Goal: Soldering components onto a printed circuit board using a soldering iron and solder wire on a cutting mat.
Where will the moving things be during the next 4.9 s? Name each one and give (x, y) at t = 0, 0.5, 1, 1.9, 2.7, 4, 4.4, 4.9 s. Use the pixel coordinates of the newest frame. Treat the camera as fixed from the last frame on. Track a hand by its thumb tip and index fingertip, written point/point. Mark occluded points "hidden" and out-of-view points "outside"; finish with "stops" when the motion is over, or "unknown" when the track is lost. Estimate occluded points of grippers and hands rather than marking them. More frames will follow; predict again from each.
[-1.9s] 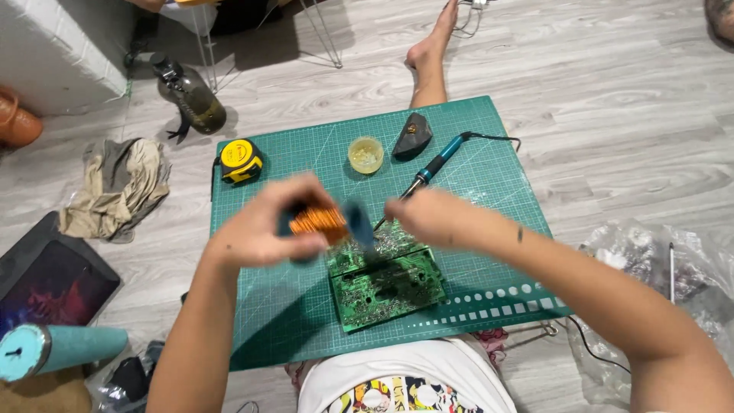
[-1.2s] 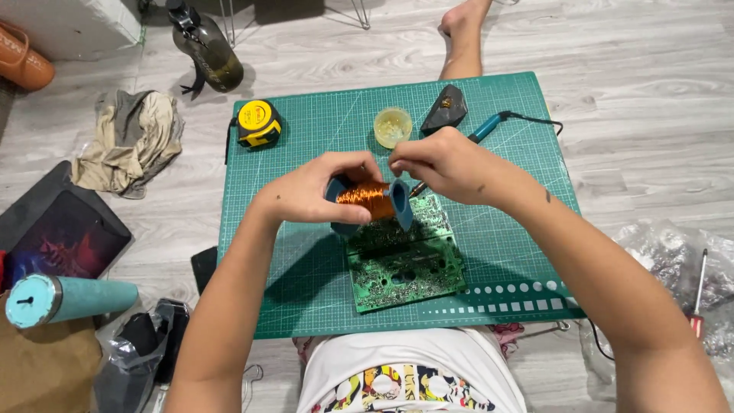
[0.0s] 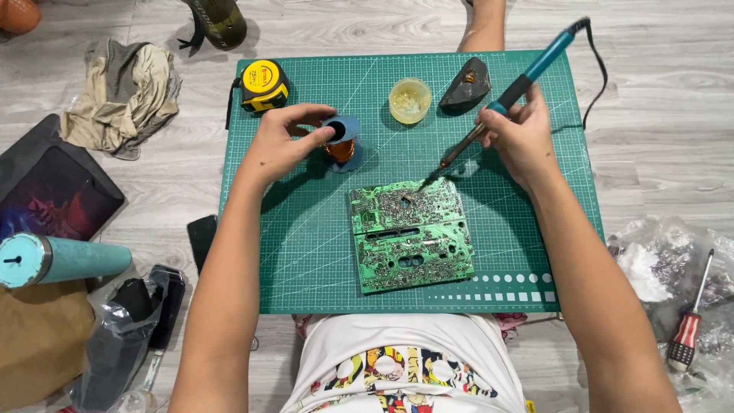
teal soldering iron: (503, 104) (516, 123) (511, 122) (511, 122) (512, 124) (517, 121) stops
left hand: (331, 133)/(333, 113) (307, 122)/(306, 109) (318, 127)/(321, 94) (335, 129)/(348, 123) (399, 186)/(409, 188) (398, 182)/(398, 180) stops
right hand: (482, 114)/(507, 90) (486, 121)/(487, 125) (482, 119)/(484, 127) (483, 119)/(484, 129) (485, 121)/(485, 130) (490, 116)/(495, 130) stops

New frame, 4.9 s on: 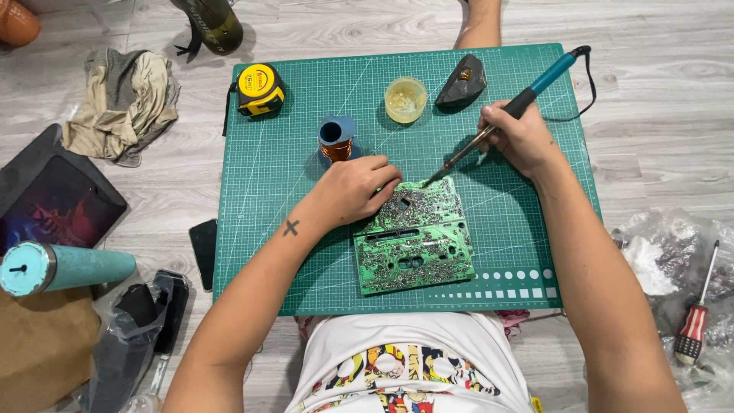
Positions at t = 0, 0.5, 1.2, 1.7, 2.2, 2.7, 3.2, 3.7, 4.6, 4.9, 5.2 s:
left hand: (396, 178)/(390, 180) (394, 178)/(386, 181) (393, 171)/(382, 180) (388, 170)/(379, 180) (391, 179)/(382, 182) (391, 178)/(382, 180) (388, 175)/(380, 178) (377, 201)/(377, 175) (350, 229)/(361, 190) stops

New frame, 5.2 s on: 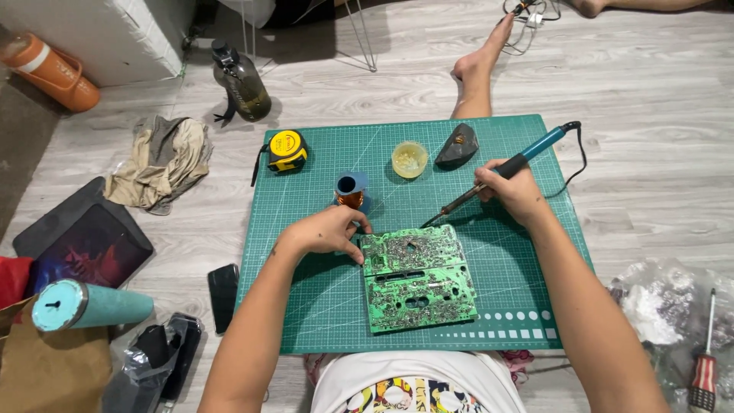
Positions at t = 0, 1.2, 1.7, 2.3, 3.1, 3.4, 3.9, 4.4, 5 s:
teal soldering iron: (502, 173) (512, 182) (513, 183) (510, 182) (510, 184) (510, 185) (510, 181) (472, 220) (459, 231)
left hand: (359, 264)/(366, 238) (388, 223)/(388, 221) (402, 224)/(396, 229) (407, 228)/(402, 229) (407, 228)/(401, 231) (407, 226)/(398, 231) (407, 221)/(401, 225) (414, 215)/(412, 216) (414, 220)/(416, 228)
right hand: (476, 170)/(478, 181) (486, 170)/(486, 186) (486, 174)/(486, 189) (481, 175)/(480, 192) (478, 175)/(480, 192) (479, 176)/(480, 193) (481, 174)/(481, 188) (434, 218)/(432, 201) (425, 224)/(426, 225)

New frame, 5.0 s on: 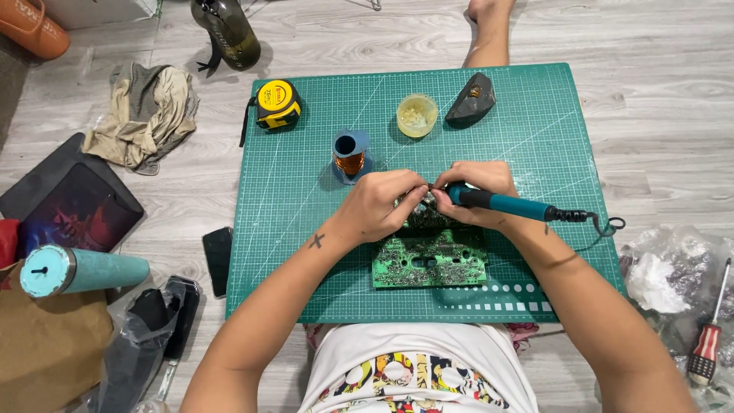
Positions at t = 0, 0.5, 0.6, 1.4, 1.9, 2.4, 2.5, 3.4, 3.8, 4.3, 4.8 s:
teal soldering iron: (471, 197) (478, 193) (478, 193) (467, 195) (528, 154) (563, 140) (549, 145) (531, 148) (525, 152) stops
left hand: (421, 185)/(423, 194) (419, 184)/(421, 195) (418, 185)/(419, 190) (424, 188)/(424, 189) (402, 178)/(417, 184) (408, 194)/(411, 189) (409, 197)/(410, 192) (413, 191)/(405, 192) stops
right hand: (433, 189)/(434, 191) (437, 183)/(441, 185) (435, 184)/(440, 185) (431, 181)/(434, 181) (483, 142)/(488, 151) (527, 124)/(523, 145) (514, 130)/(512, 151) (495, 139)/(495, 162) (488, 142)/(491, 167) stops

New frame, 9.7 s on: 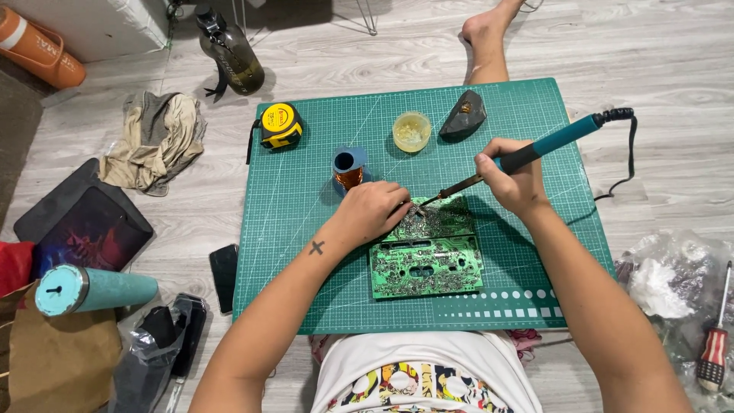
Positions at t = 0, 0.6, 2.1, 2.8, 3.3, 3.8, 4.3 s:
teal soldering iron: (510, 164) (516, 147) (499, 149) (492, 153) stops
left hand: (409, 202)/(403, 201) (407, 199)/(405, 198) (407, 219)/(408, 218) (420, 207)/(415, 201) (419, 208)/(423, 207) (424, 211)/(421, 213) (421, 209)/(415, 208)
right hand: (478, 153)/(480, 171) (487, 142)/(489, 159) (473, 148)/(477, 166) (465, 154)/(470, 171) stops

